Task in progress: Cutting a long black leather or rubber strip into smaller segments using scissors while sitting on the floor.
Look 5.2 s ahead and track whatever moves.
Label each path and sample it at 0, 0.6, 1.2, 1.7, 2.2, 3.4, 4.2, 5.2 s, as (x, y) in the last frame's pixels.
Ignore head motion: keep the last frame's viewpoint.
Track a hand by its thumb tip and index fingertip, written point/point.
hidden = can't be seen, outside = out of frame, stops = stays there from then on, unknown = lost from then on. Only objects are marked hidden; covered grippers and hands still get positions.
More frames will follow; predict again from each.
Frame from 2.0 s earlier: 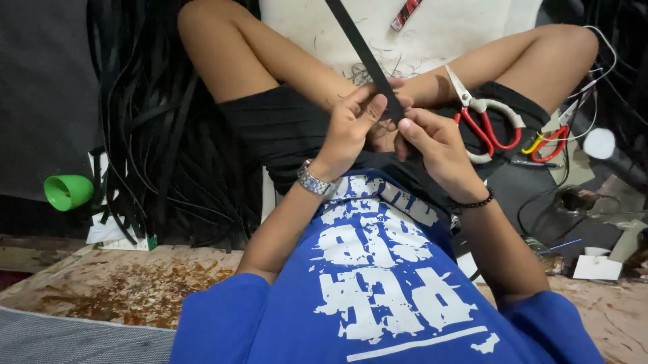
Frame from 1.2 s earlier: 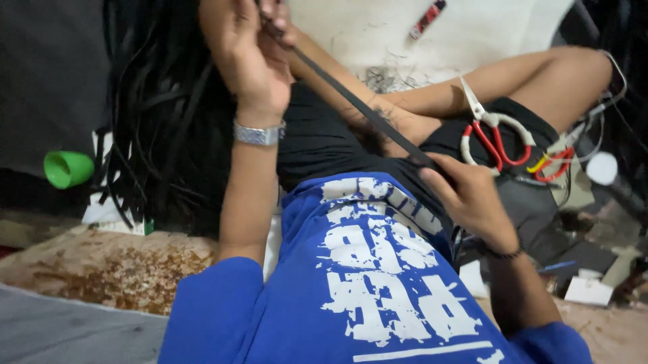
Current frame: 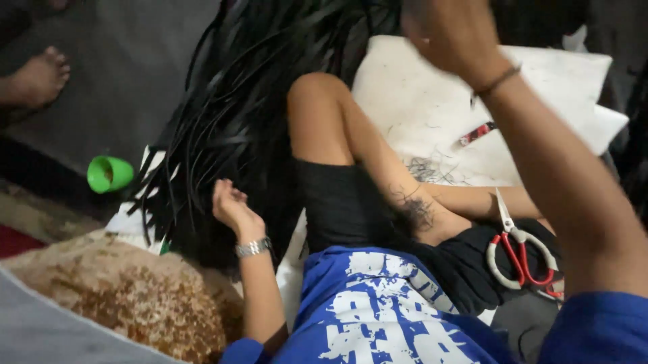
long black leather strip: hidden hidden hidden outside outside (508, 223) (533, 191) (583, 170)
left hand: (226, 179)/(219, 177) (339, 157)/(334, 140) (354, 163)/(347, 152) (590, 205)/(597, 204) (647, 250)/(604, 255) (289, 150)/(286, 168) (445, 164)/(438, 144) (641, 90)/(611, 115)
right hand: (416, 50)/(427, 23) (519, 168)/(527, 158) outside outside (620, 250)/(614, 250) outside outside (544, 244)/(525, 237)

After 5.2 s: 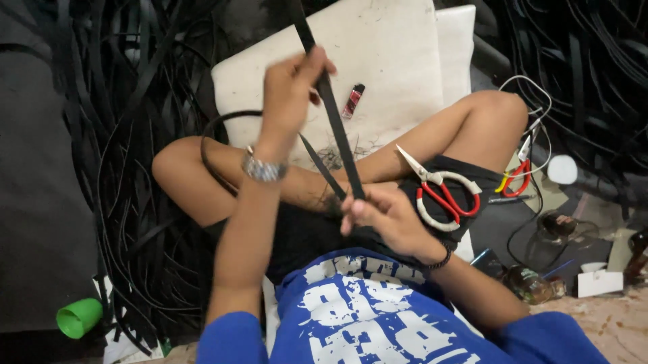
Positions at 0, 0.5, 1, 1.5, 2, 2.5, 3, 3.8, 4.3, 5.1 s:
long black leather strip: (339, 131) (295, 101) (316, 92) (318, 131) (303, 147) (299, 170) (301, 172) (297, 188) (300, 190) (311, 187)
red and white handled scissors: (436, 188) (436, 188) (436, 188) (436, 188) (389, 195) (355, 222) (339, 241) (349, 260) (355, 260) (357, 257)
right hand: (355, 207)/(345, 208) (338, 244)/(325, 256) (333, 143)/(318, 185) (330, 68)/(310, 74) (414, 202)/(413, 174) (372, 223)/(375, 189) (347, 229)/(358, 204) (349, 262)/(357, 234) (355, 256)/(363, 236) (356, 252)/(363, 238)

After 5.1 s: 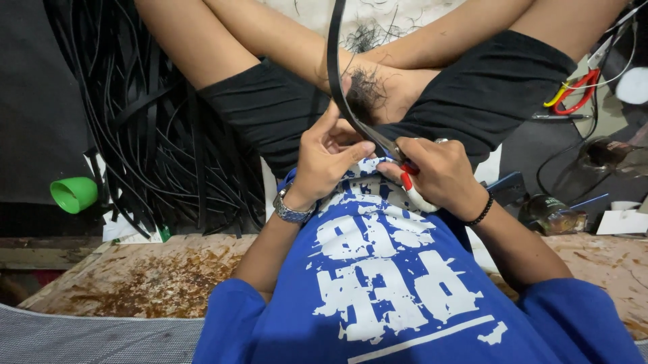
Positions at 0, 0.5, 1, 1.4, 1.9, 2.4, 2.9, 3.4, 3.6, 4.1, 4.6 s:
long black leather strip: (334, 76) (338, 72) (313, 72) (322, 76) (318, 79) (334, 80) (350, 83) (328, 78) (334, 83) (332, 87) (340, 89)
red and white handled scissors: (401, 161) (408, 159) (406, 168) (399, 161) (400, 162) (400, 158) (414, 160) (417, 165) (408, 159) (407, 158) (405, 154)
left hand: (373, 147)/(343, 86) (356, 122)/(336, 69) (339, 115)/(307, 56) (351, 129)/(311, 74) (352, 132)/(311, 79) (365, 140)/(328, 87) (361, 132)/(337, 80) (337, 100)/(304, 46) (353, 114)/(313, 65) (356, 123)/(318, 77) (366, 133)/(330, 84)
right hand: (382, 167)/(394, 151) (388, 162)/(387, 153) (396, 177)/(393, 161) (384, 166)/(391, 151) (387, 164)/(394, 149) (391, 157)/(396, 151) (390, 159)/(392, 160) (400, 166)/(399, 153) (390, 159)/(401, 150) (393, 156)/(404, 151) (392, 154)/(403, 146)

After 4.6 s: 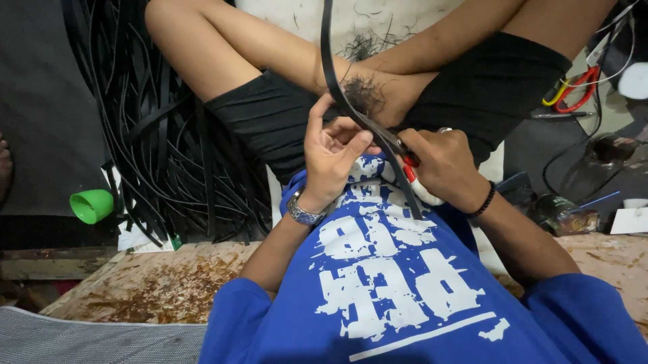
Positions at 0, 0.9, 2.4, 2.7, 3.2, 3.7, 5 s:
red and white handled scissors: (404, 156) (423, 162) (413, 137) (426, 149) (407, 154) (402, 150) (409, 153)
left hand: (366, 136)/(329, 91) (333, 109)/(298, 62) (360, 126)/(326, 85) (344, 108)/(321, 69) (357, 124)/(321, 85) (358, 128)/(322, 89) (357, 115)/(341, 95)
right hand: (392, 156)/(403, 148) (403, 164)/(405, 154) (389, 138)/(395, 145) (402, 152)/(412, 163) (392, 160)/(406, 153) stops

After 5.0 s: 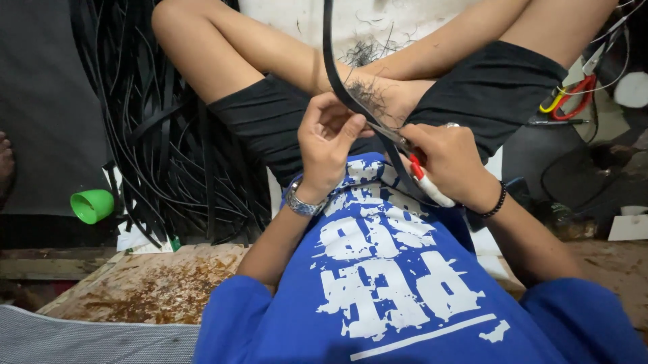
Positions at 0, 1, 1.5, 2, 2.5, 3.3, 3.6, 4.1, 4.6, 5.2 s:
long black leather strip: (344, 97) (354, 102) (344, 99) (347, 105) (352, 108) (343, 102) (344, 103) (345, 104) (350, 106) (349, 102)
red and white handled scissors: (411, 154) (418, 142) (428, 154) (405, 156) (406, 154) (412, 159) (400, 152) (401, 155) (401, 153) (430, 140)
left hand: (360, 115)/(344, 95) (369, 130)/(355, 105) (343, 105)/(328, 83) (363, 126)/(349, 104) (368, 134)/(355, 111) (343, 107)/(332, 88) (356, 121)/(346, 104) (358, 125)/(346, 103) (363, 128)/(349, 103) (344, 100)/(335, 76)
right hand: (394, 158)/(408, 149) (395, 140)/(405, 151) (409, 153)/(417, 148) (396, 155)/(406, 151) (398, 151)/(408, 150) (396, 161)/(409, 153) (390, 156)/(403, 148) (389, 156)/(404, 153) (390, 151)/(406, 152) (404, 140)/(410, 149)

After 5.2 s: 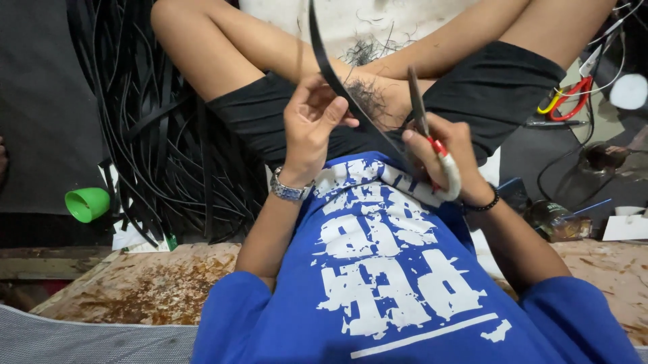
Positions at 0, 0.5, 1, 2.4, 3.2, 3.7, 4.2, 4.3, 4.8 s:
long black leather strip: (349, 101) (351, 102) (350, 105) (349, 107) (365, 109) (352, 109) (355, 111) stops
red and white handled scissors: (430, 140) (400, 149) (400, 150) (401, 150) (413, 156) (408, 161) (398, 151) (398, 149) (414, 141)
left hand: (344, 100)/(335, 75) (359, 118)/(341, 92) (367, 126)/(349, 100) (354, 119)/(338, 93) (361, 118)/(351, 93) (339, 103)/(329, 80) (351, 116)/(340, 91) (353, 117)/(340, 92) (350, 114)/(333, 88)
right hand: (404, 139)/(409, 149) (387, 149)/(402, 144) (396, 148)/(403, 143) (389, 148)/(406, 145) (387, 152)/(398, 159) (391, 160)/(404, 154) (390, 150)/(400, 144) (386, 147)/(401, 142) (392, 139)/(394, 146)

